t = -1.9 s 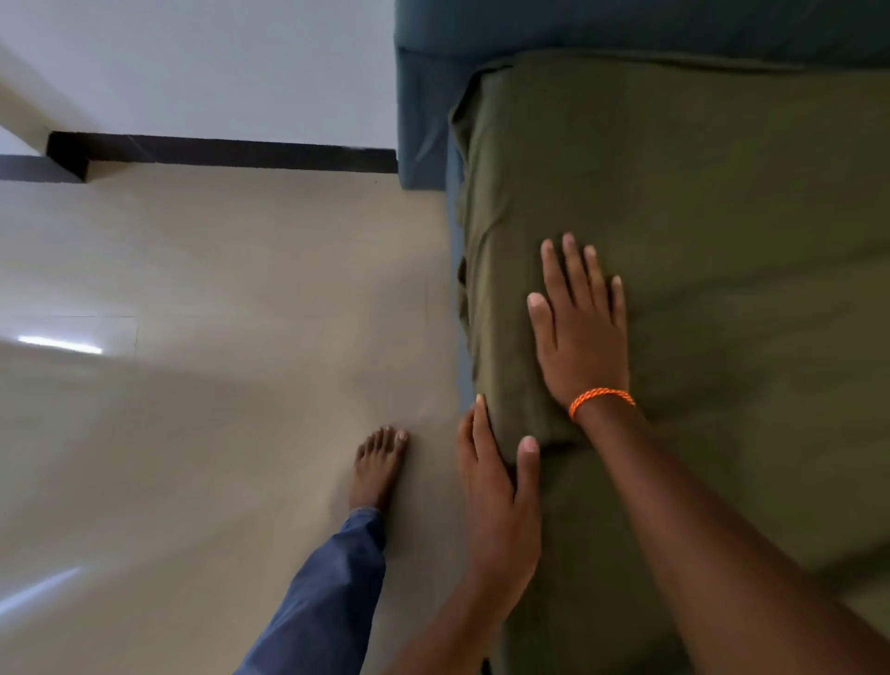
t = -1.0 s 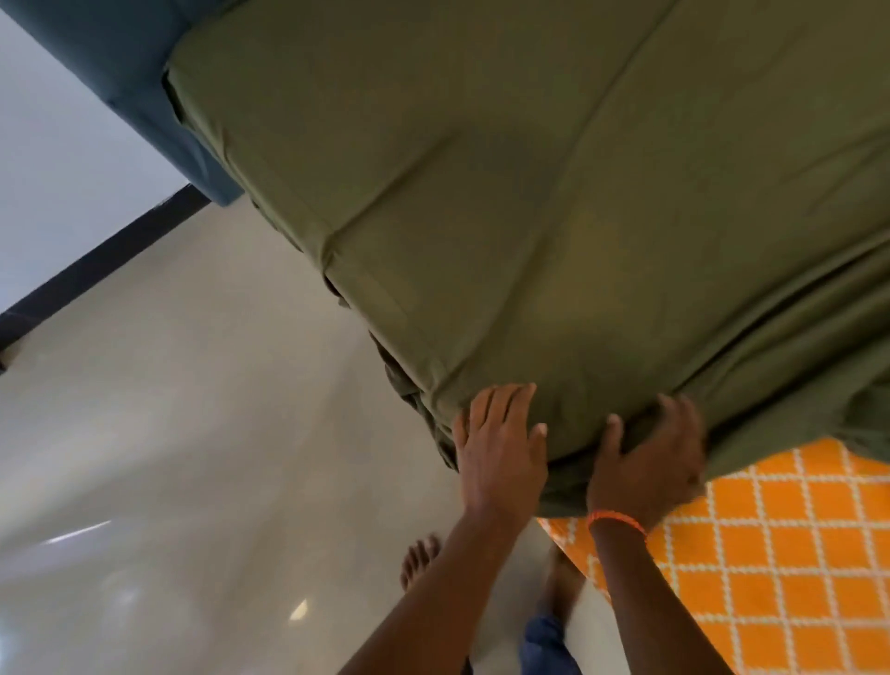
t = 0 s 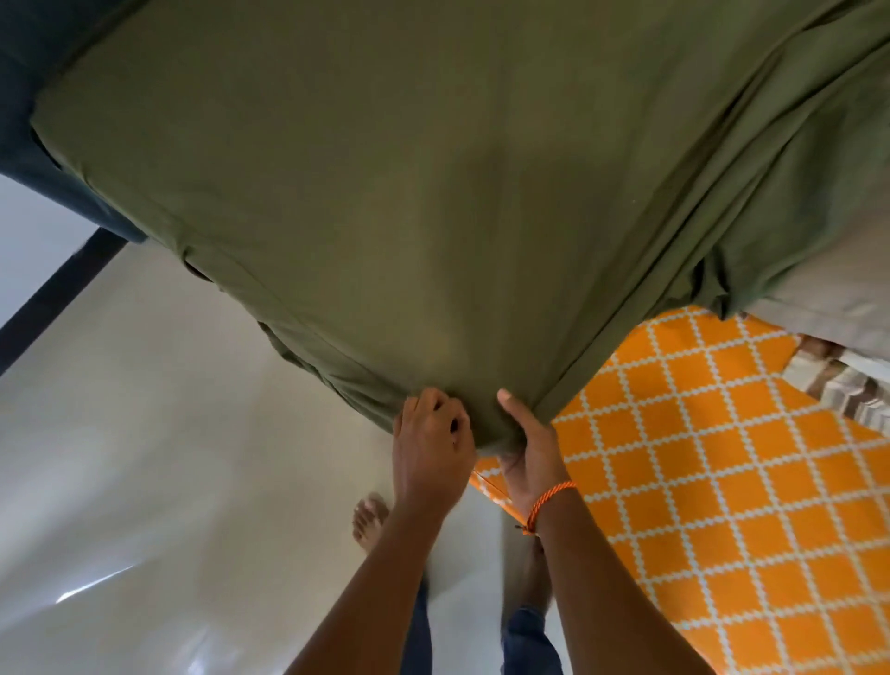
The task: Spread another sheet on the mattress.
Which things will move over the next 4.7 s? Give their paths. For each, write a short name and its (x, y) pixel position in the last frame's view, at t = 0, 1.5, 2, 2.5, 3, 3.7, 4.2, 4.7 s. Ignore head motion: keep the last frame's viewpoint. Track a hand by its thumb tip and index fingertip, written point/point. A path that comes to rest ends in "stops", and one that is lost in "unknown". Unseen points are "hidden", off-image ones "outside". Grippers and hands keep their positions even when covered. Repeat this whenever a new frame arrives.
olive green bed sheet: (473, 167) (538, 283) (616, 315) (616, 349) (588, 262) (635, 342) (645, 395) (605, 306)
left hand: (457, 425)/(461, 430) (545, 620)/(556, 590) outside/(669, 652) (635, 671)/(655, 643) (634, 662)/(610, 630) outside outside (537, 606)/(555, 592)
right hand: (497, 400)/(497, 386) (749, 488)/(693, 463) (786, 644)/(794, 643) (861, 638)/(815, 606) (845, 477)/(878, 423) outside outside (547, 592)/(542, 599)

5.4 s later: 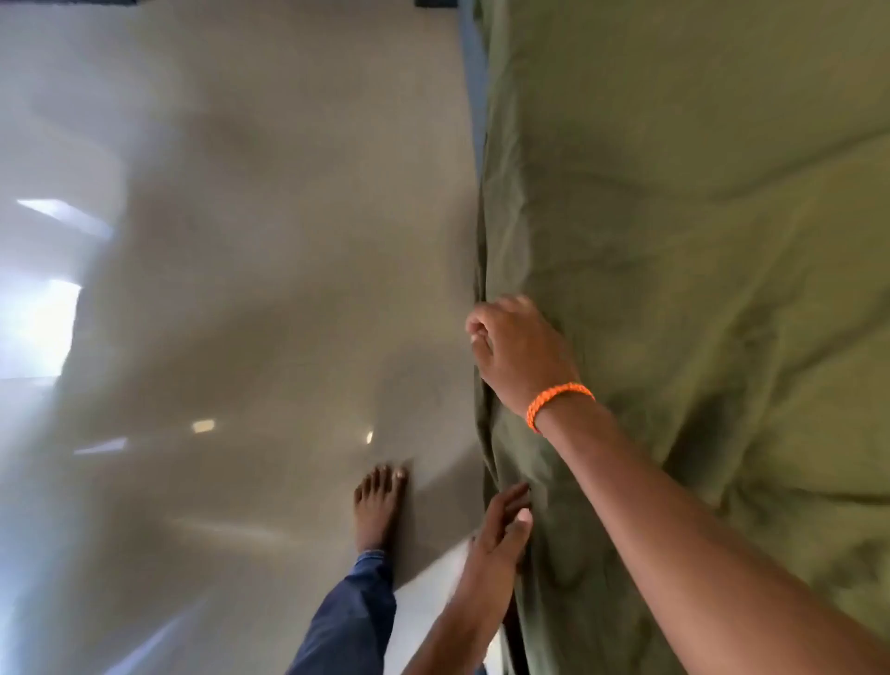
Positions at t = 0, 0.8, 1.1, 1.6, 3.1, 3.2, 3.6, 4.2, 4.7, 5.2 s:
olive green bed sheet: (709, 278) (677, 180) (682, 203) hidden (741, 387) (747, 388) (760, 388) outside outside outside
left hand: (487, 503)/(498, 464) (406, 491)/(384, 470) unknown
right hand: (480, 335)/(475, 338) (513, 301)/(519, 292) (532, 340)/(550, 328) (436, 318)/(469, 319) (520, 547)/(524, 536) (532, 556)/(548, 546) (502, 533)/(491, 531) (721, 618)/(764, 582) outside outside

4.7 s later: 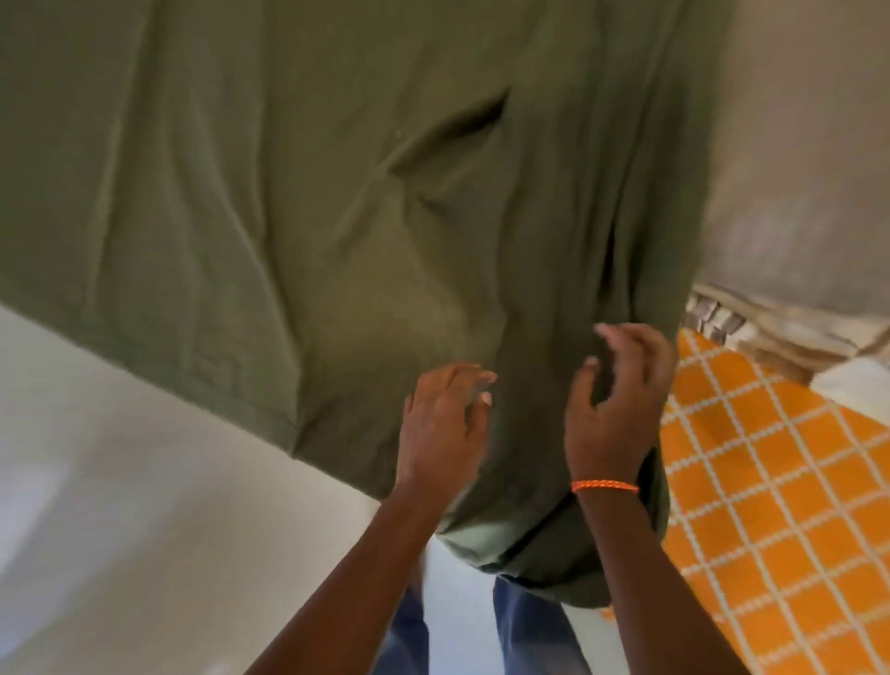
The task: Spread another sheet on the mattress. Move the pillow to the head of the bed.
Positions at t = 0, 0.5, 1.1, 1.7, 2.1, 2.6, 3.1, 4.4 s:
olive green bed sheet: (362, 209) (384, 185) (505, 227) (525, 235) (435, 87) outside stops
plain grey-beige pillow: (814, 146) (814, 146) (814, 146) (814, 146) (814, 146) (814, 146) (814, 146) (815, 113)
left hand: (482, 400)/(493, 376) (531, 409)/(525, 383) (709, 502)/(686, 451) (773, 522)/(745, 485) (618, 405)/(591, 374) (623, 304)/(629, 281) (674, 154)/(661, 112) (770, 77)/(688, 55)
right hand: (597, 361)/(609, 330) (556, 407)/(548, 386) (692, 541)/(716, 551) (766, 612)/(759, 587) (615, 627)/(599, 607) (636, 350)/(652, 328) (694, 213)/(686, 179) outside

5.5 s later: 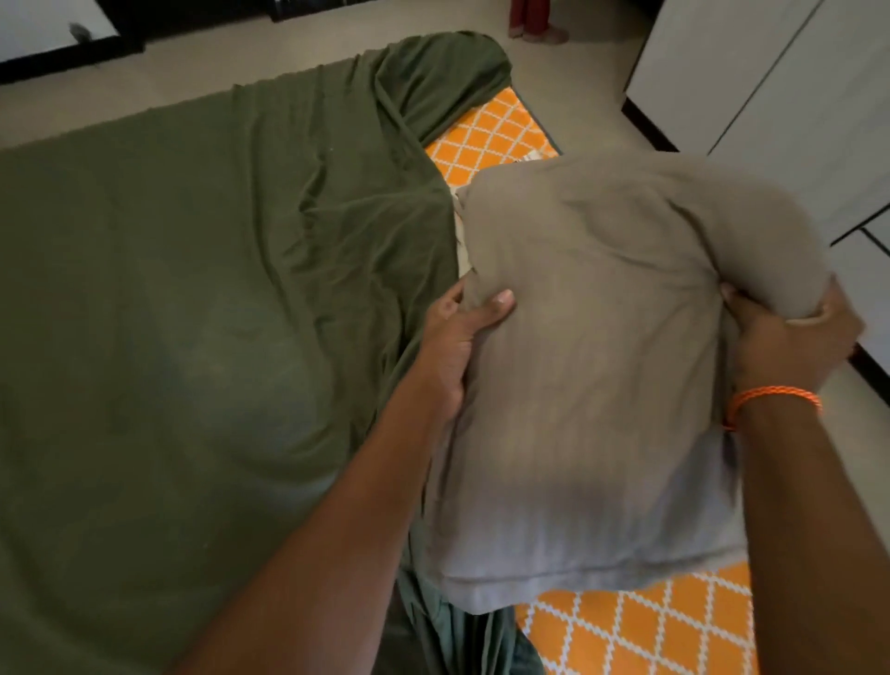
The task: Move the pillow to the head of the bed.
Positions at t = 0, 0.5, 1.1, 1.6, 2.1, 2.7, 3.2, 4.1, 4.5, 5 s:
olive green bed sheet: (209, 334) (209, 334) (209, 334) (209, 334) (209, 334) (209, 334) (209, 334) (209, 334) (209, 334) (371, 506)
plain grey-beige pillow: (598, 355) (481, 309) (34, 422) (186, 514) stops
cream and brown patterned pillow: (463, 237) (463, 237) (463, 237) (463, 237) (463, 237) (598, 304) (678, 293) outside (13, 543) (13, 543)
left hand: (514, 310)/(509, 289) (348, 250)/(350, 232) outside (28, 456)/(33, 435) (469, 373)/(468, 369) (550, 287)/(498, 304) (625, 267)/(588, 243) (37, 460)/(5, 449) (219, 479)/(224, 459) (413, 535)/(410, 512)
right hand: (721, 281)/(767, 249) (605, 191)/(669, 154) outside/(69, 292) (145, 454)/(145, 424) (479, 339)/(460, 336) (607, 263)/(633, 267) (716, 265)/(723, 285) (63, 492)/(91, 436) (274, 477)/(270, 462) (402, 521)/(402, 495)

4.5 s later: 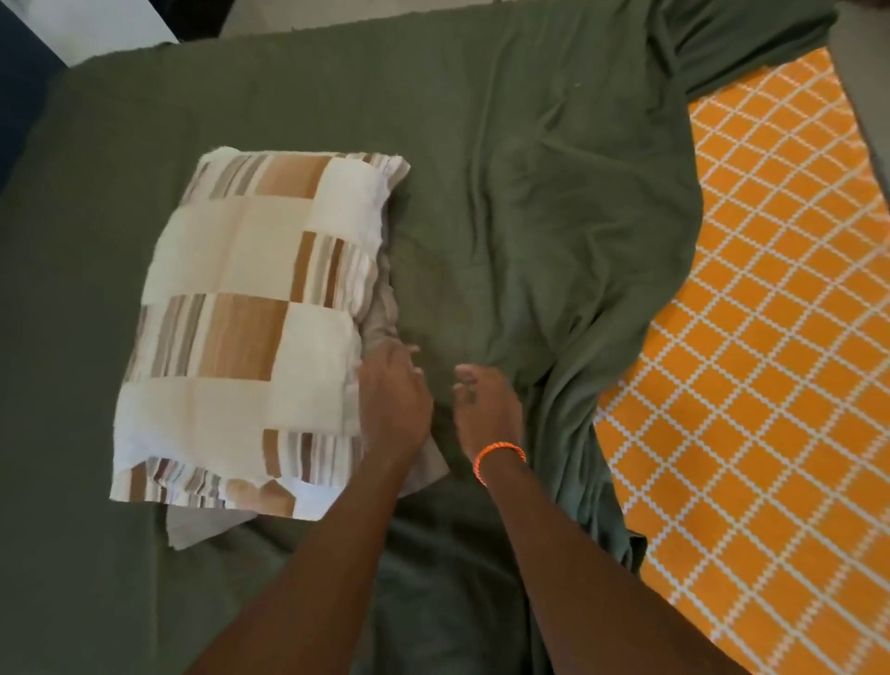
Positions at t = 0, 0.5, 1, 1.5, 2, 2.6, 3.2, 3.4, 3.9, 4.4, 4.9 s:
olive green bed sheet: (431, 264) (450, 353) (490, 399) (649, 600) outside outside (734, 412) (720, 394) (846, 371) (882, 329) outside
left hand: (413, 372)/(415, 356) (565, 501)/(561, 478) (724, 666)/(695, 620) outside outside outside (850, 425)/(822, 439) (855, 433)/(867, 439) outside outside outside
right hand: (459, 390)/(454, 375) (562, 483)/(557, 458) (760, 639)/(719, 639) outside outside outside (810, 360)/(761, 373) (784, 343)/(739, 353) (872, 273)/(822, 298) outside outside

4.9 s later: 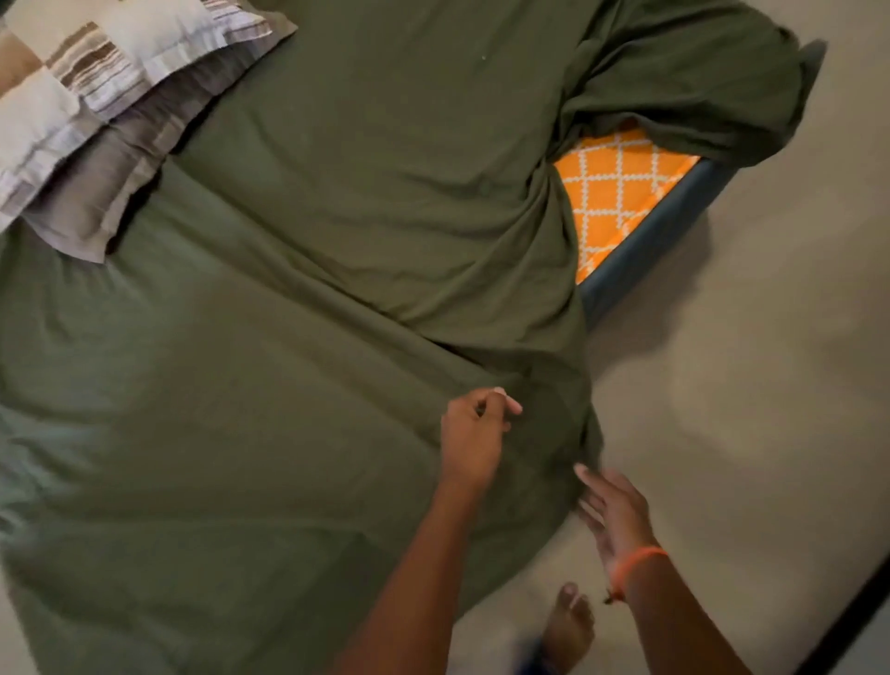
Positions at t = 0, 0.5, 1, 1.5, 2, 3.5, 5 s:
olive green bed sheet: (334, 320) (382, 206) (425, 107) (529, 55) (615, 48) outside outside
left hand: (496, 394)/(518, 415) (535, 249)/(548, 250) (539, 155)/(519, 147) (681, 137)/(658, 128) (865, 110)/(860, 87) outside outside/(758, 3)
right hand: (573, 473)/(578, 466) (573, 225)/(573, 216) (541, 68)/(520, 88) (683, 73)/(654, 92) outside outside outside

